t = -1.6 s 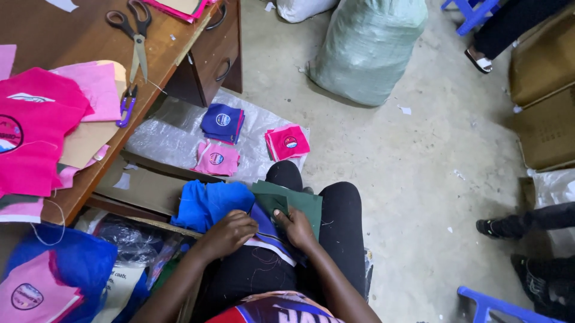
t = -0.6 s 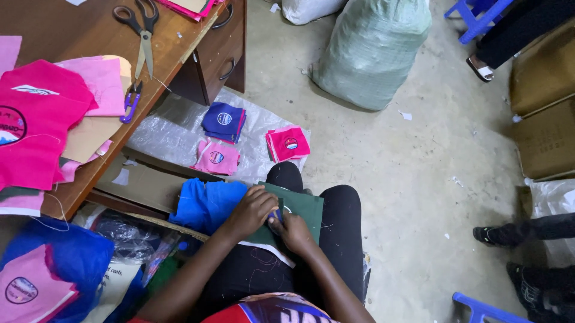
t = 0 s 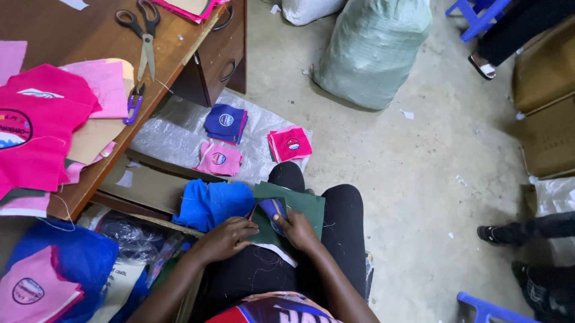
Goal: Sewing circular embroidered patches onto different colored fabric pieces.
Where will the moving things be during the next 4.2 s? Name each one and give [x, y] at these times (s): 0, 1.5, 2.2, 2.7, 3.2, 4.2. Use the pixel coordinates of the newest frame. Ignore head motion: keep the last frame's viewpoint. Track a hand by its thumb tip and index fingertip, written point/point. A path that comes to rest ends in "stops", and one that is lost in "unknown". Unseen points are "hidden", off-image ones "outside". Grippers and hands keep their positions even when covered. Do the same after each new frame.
left hand: [248, 243]/[256, 232] [264, 215]/[267, 211] [244, 238]/[253, 230] [281, 211]/[279, 207] [266, 244]/[270, 234] [249, 207]/[266, 209]
right hand: [276, 217]/[281, 223] [265, 227]/[278, 223] [278, 217]/[281, 221] [275, 219]/[287, 231] [280, 209]/[289, 224] [271, 236]/[272, 214]

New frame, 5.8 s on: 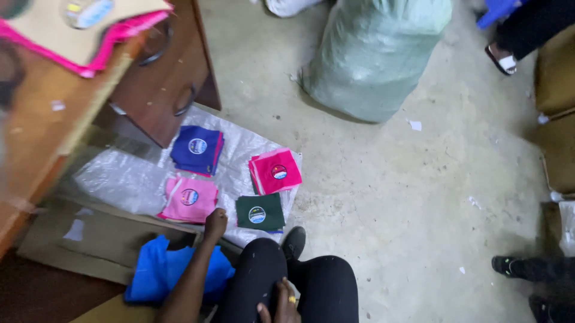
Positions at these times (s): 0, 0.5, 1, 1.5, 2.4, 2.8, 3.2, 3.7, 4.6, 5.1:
magenta fabric piece with round patch: outside outside outside outside outside outside outside outside [250, 307] outside
left hand: [225, 213]/[225, 208] outside unknown
right hand: [258, 302]/[278, 282] [252, 294]/[267, 269] [261, 299]/[274, 278] [264, 300]/[279, 278] [271, 296]/[285, 274] [270, 299]/[283, 277] outside outside outside/[256, 300] outside

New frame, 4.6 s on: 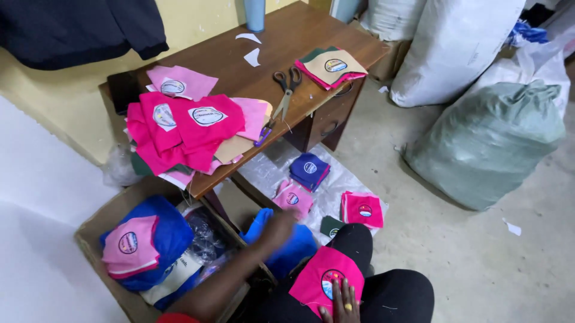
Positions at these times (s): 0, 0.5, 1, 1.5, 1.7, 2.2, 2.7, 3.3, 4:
magenta fabric piece with round patch: [328, 283] [333, 284] [328, 281] [331, 316] [331, 316] hidden hidden hidden hidden
magenta fabric piece with round patch: [207, 119] [222, 116] [253, 121] [370, 279] [363, 282] [343, 285] [333, 284] [335, 286] [336, 294]
left hand: [290, 222]/[299, 214] [223, 133]/[223, 130] [229, 135]/[234, 144] [334, 280]/[340, 277] [326, 278]/[329, 274] [309, 275]/[306, 275] [303, 277]/[298, 271] [342, 290]/[337, 262] [181, 137]/[182, 134]
right hand: [318, 303]/[334, 280] [356, 312]/[359, 305] [350, 297]/[347, 295] [386, 292]/[362, 277] [360, 296]/[361, 284] [338, 301]/[353, 290] [338, 302]/[367, 294] [341, 304]/[343, 275] [348, 297]/[347, 282]

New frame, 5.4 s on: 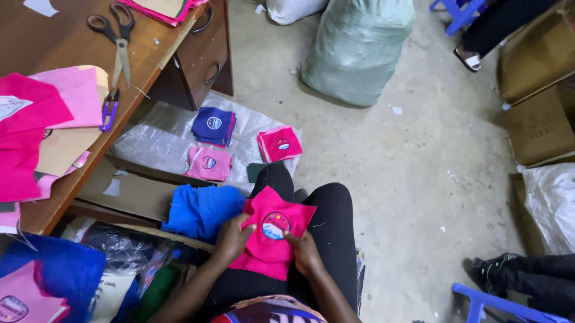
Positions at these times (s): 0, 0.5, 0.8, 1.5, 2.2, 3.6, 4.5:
magenta fabric piece with round patch: [274, 227] [271, 238] [267, 236] [258, 238] [254, 251] stops
magenta fabric piece with round patch: [25, 105] [25, 105] [25, 105] [25, 105] [25, 105] [78, 107] [269, 218]
left hand: [252, 228]/[251, 221] [253, 225]/[255, 217] [246, 248]/[245, 239] [237, 255]/[235, 246] [204, 213]/[209, 216] [53, 112]/[54, 108] [246, 235]/[242, 220]
right hand: [286, 232]/[284, 227] [292, 226]/[286, 226] [279, 212]/[281, 207] [248, 237]/[253, 214] [259, 244]/[269, 214] [282, 223]/[287, 211] [291, 231]/[288, 227]

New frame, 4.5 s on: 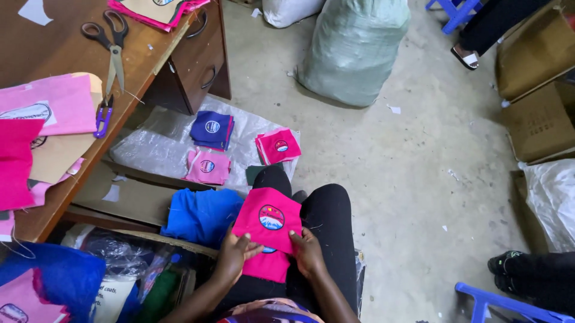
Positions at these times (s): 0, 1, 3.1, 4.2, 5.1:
magenta fabric piece with round patch: [270, 220] [264, 242] [238, 257] [238, 257] hidden
magenta fabric piece with round patch: hidden hidden [92, 168] [274, 245] [260, 238]
left hand: [247, 237]/[242, 223] [290, 235]/[290, 216] [87, 179]/[83, 166] [248, 231]/[246, 226] [233, 251]/[230, 246]
right hand: [291, 233]/[289, 228] [289, 271]/[290, 262] [287, 245]/[281, 245] [298, 240]/[291, 236] [277, 230]/[283, 211]

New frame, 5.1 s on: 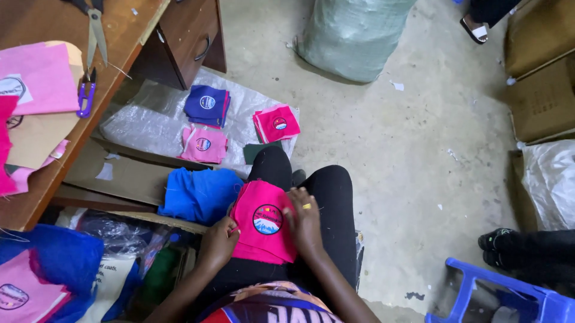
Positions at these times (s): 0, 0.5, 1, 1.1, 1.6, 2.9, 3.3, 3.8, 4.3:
left hand: [236, 233]/[233, 228] [244, 225]/[240, 208] [266, 241]/[265, 239] [262, 240]/[261, 239] [263, 241]/[272, 225] [187, 225]/[179, 215] [252, 236]/[251, 226] [249, 241]/[248, 240] [253, 234]/[251, 235]
right hand: [282, 213]/[288, 194] [262, 257]/[279, 208] [264, 256]/[280, 206] [263, 256]/[281, 207] [263, 256]/[281, 206] [260, 256]/[280, 206] [260, 257]/[280, 206] [262, 255]/[281, 205] [261, 252]/[257, 222]

